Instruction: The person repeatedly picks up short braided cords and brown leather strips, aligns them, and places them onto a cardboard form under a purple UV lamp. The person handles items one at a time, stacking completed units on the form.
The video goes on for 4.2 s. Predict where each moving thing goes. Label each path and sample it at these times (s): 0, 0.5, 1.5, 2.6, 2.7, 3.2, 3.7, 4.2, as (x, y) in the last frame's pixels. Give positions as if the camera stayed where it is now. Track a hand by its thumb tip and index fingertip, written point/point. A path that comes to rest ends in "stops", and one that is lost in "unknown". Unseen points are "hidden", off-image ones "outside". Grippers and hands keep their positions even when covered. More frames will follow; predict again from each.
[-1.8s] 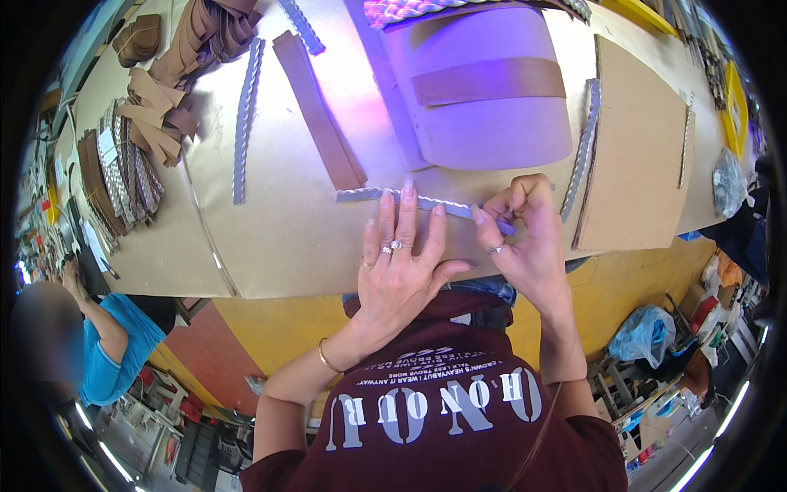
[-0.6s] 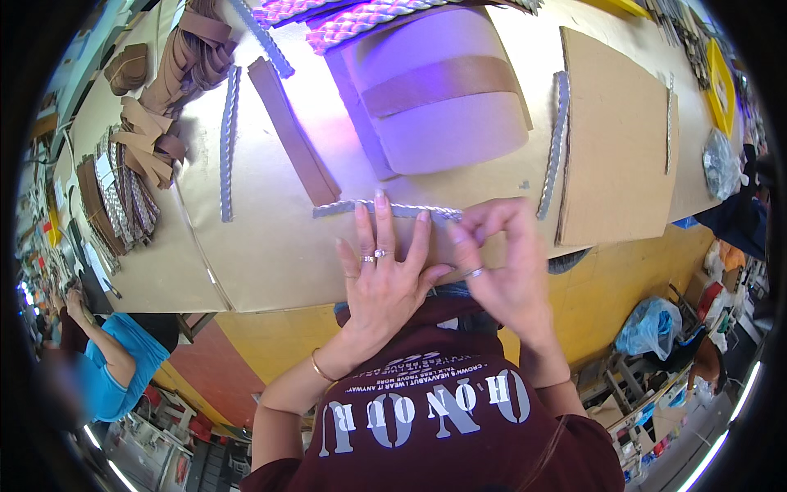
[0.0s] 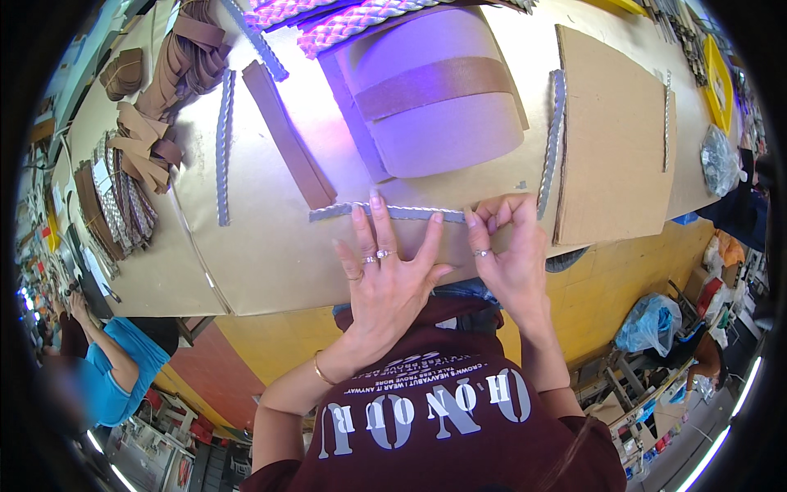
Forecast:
silver braided cord: (403, 213) (408, 213) (396, 212) (396, 191) (402, 211) (431, 111) (431, 62) (534, 28)
left hand: (446, 264)/(434, 214) (444, 264)/(441, 214) (428, 264)/(453, 218) (459, 225)/(467, 199) (477, 238)/(486, 214) (361, 119)/(389, 110) (380, 134)/(382, 101) (368, 122)/(440, 66)
right hand: (472, 216)/(496, 216) (479, 220)/(502, 208) (479, 256)/(471, 220) (519, 221)/(527, 192) (529, 234)/(543, 181) (474, 113)/(493, 121) (462, 63)/(487, 68) (593, 8)/outside

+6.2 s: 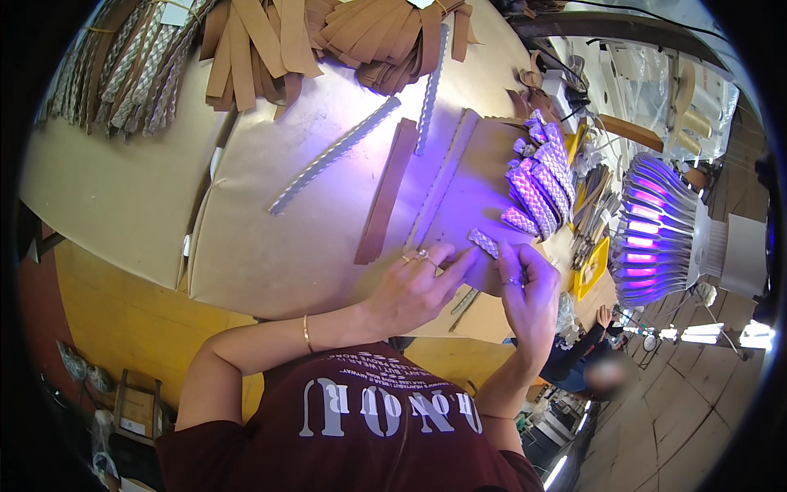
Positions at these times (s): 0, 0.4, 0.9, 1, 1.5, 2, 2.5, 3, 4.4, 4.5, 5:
silver braided cord: (491, 246) (492, 241) (494, 243) (497, 245) (508, 252) (502, 252) (502, 248) (492, 244) (485, 247) (487, 247) (480, 244)
left hand: (449, 280)/(475, 250) (453, 275)/(475, 246) (460, 274)/(474, 230) (459, 273)/(474, 230) (449, 265)/(465, 227) (444, 262)/(461, 224) (454, 284)/(480, 239) (452, 279)/(477, 234) (455, 290)/(471, 247) stops
right hand: (502, 249)/(508, 266) (503, 244)/(507, 260) (500, 242)/(504, 258) (501, 245)/(508, 259) (511, 250)/(509, 258) (500, 247)/(503, 256) (497, 246)/(496, 245) (501, 246)/(494, 249) (507, 246)/(488, 254) (510, 245)/(489, 253) (499, 240)/(476, 250)

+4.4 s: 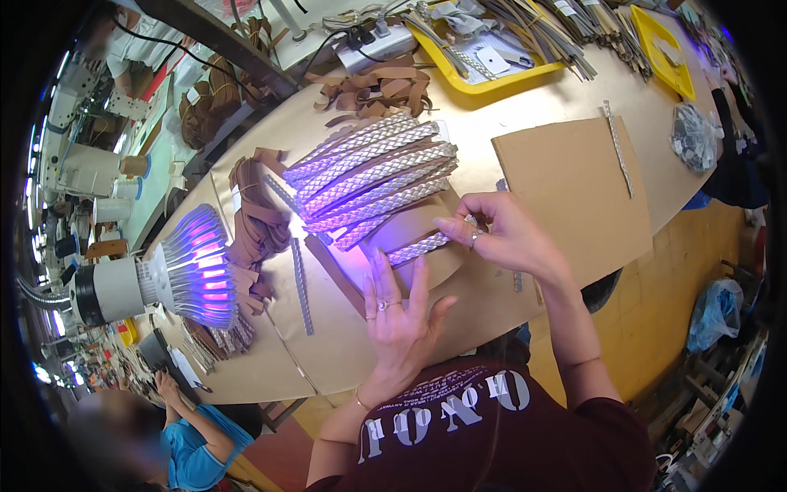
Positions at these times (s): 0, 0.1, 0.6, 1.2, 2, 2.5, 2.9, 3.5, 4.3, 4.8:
silver braided cord: (425, 246) (425, 246) (425, 245) (421, 248) (421, 248) (416, 274) (352, 166) stops
brown leather strip: hidden hidden hidden hidden hidden (415, 285) (348, 158) stops
stack of brown leather strips: (338, 277) (338, 277) (338, 277) (338, 277) (338, 277) (338, 277) (338, 277) (349, 270) (347, 283) (402, 284)
left hand: (454, 294)/(419, 257) (454, 294)/(418, 257) (454, 293)/(416, 258) (452, 290)/(413, 253) (453, 282)/(416, 247) (428, 315)/(403, 293) (337, 294)/(324, 285) (380, 318)/(374, 311) (348, 316)/(357, 308) (204, 390)/(203, 378)
right hand: (437, 226)/(459, 235) (435, 224)/(457, 234) (435, 225)/(454, 239) (433, 229)/(455, 242) (441, 226)/(449, 227) (469, 205)/(461, 198) (482, 137)/(496, 110) unknown

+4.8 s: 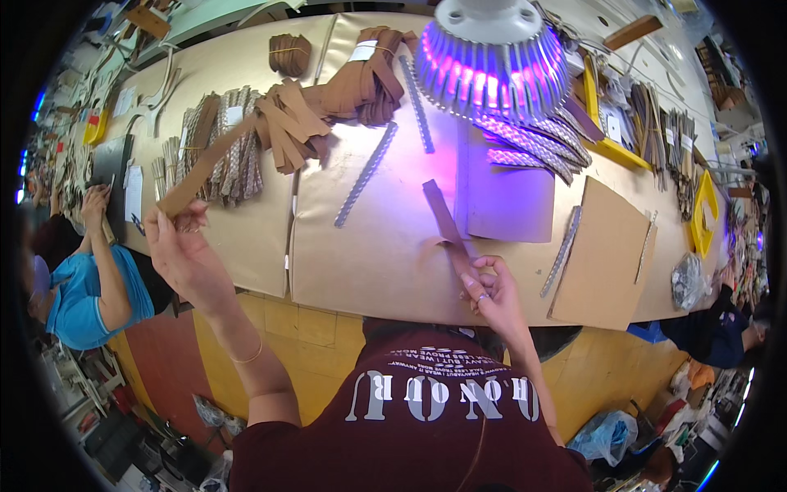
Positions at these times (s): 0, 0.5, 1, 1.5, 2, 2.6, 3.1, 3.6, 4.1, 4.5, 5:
brown leather strip: (204, 165) (307, 191) stops
brown leather strip: hidden hidden hidden hidden hidden (403, 218) (483, 294) (528, 192) (520, 181) stops
silver braided cord: (562, 252) (562, 252) (562, 252) (562, 252) (562, 252) (562, 252) (562, 252) (562, 252) (561, 250) (576, 264) (545, 266)
left hand: (173, 215)/(183, 200) (420, 247)/(415, 222) (455, 292)/(460, 275) (454, 292)/(459, 274) (444, 295)/(454, 280) (375, 211)/(387, 212) (471, 276)/(494, 273) (452, 185)/(481, 181) (413, 212)/(429, 205) (489, 292)/(497, 276) (480, 276)/(491, 269)
right hand: (466, 276)/(474, 263) (468, 276)/(467, 265) (490, 263)/(463, 268) (491, 259)/(459, 269) (487, 253)/(458, 268) (464, 279)/(472, 259) (494, 313)/(480, 274) (568, 198)/(571, 179) (569, 233)/(574, 236) (597, 245)/(592, 249) (564, 257)/(561, 258)

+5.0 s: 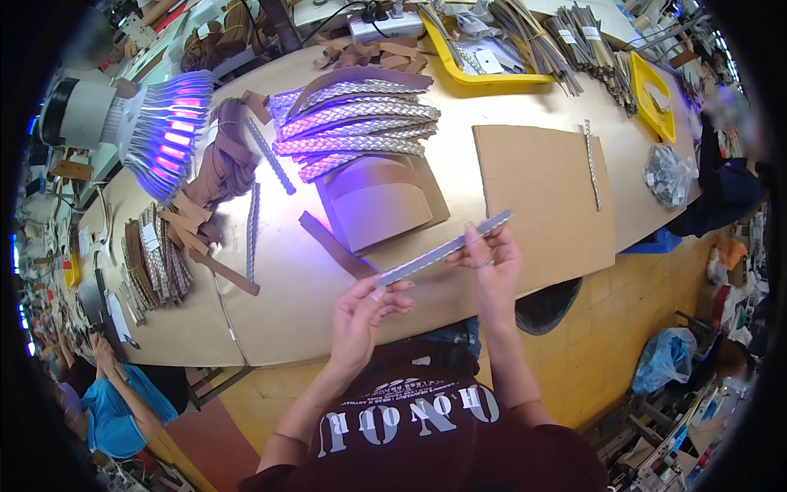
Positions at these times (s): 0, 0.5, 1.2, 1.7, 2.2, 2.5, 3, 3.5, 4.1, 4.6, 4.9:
silver braided cord: (443, 250) (408, 271) (401, 281) (404, 275) (389, 253) (294, 220) (262, 230) (312, 210) (299, 160) (386, 175) (389, 192)
left hand: (382, 288)/(397, 275) (346, 296)/(360, 298) (329, 289)/(345, 286) (323, 287)/(352, 283) (303, 285)/(302, 247) (239, 262)/(230, 223) (246, 266)/(241, 227) (306, 255)/(322, 247) (255, 228)/(272, 188) (334, 215)/(354, 194) (353, 231)/(346, 200)
right hand: (469, 229)/(471, 230) (445, 245)/(444, 248) (465, 262)/(443, 261) (478, 251)/(448, 256) (478, 217)/(449, 186) (383, 155)/(351, 140) (319, 147)/(305, 167) (306, 190)/(303, 198) (367, 85)/(370, 78) (427, 148)/(441, 85) (394, 197)/(409, 189)

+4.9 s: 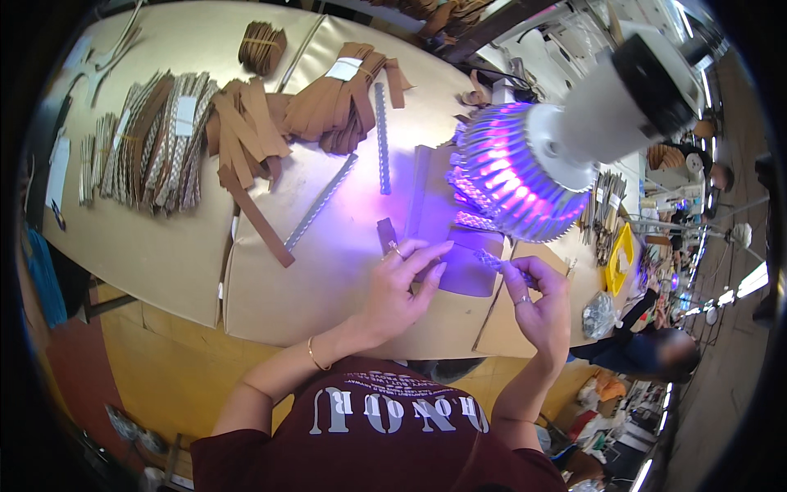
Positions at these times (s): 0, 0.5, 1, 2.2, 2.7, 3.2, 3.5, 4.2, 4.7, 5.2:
silver braided cord: (491, 261) (479, 249) (481, 244) (485, 252) (485, 249) (470, 246) (471, 243) (478, 251) (477, 250) (470, 251)
left hand: (441, 269)/(448, 241) (447, 276)/(456, 247) (447, 284)/(457, 248) (443, 281)/(455, 244) (434, 272)/(444, 237) (427, 268)/(437, 236) (426, 270)/(437, 234) (463, 296)/(464, 252) (466, 299)/(459, 253) (460, 300)/(455, 254)
right hand: (498, 270)/(504, 267) (489, 246)/(502, 235) (493, 242)/(513, 236) (492, 252)/(511, 242) (500, 252)/(512, 257) (486, 244)/(495, 255) (487, 243)/(495, 256) (498, 253)/(498, 263) (497, 246)/(492, 260) (486, 250)/(479, 261)

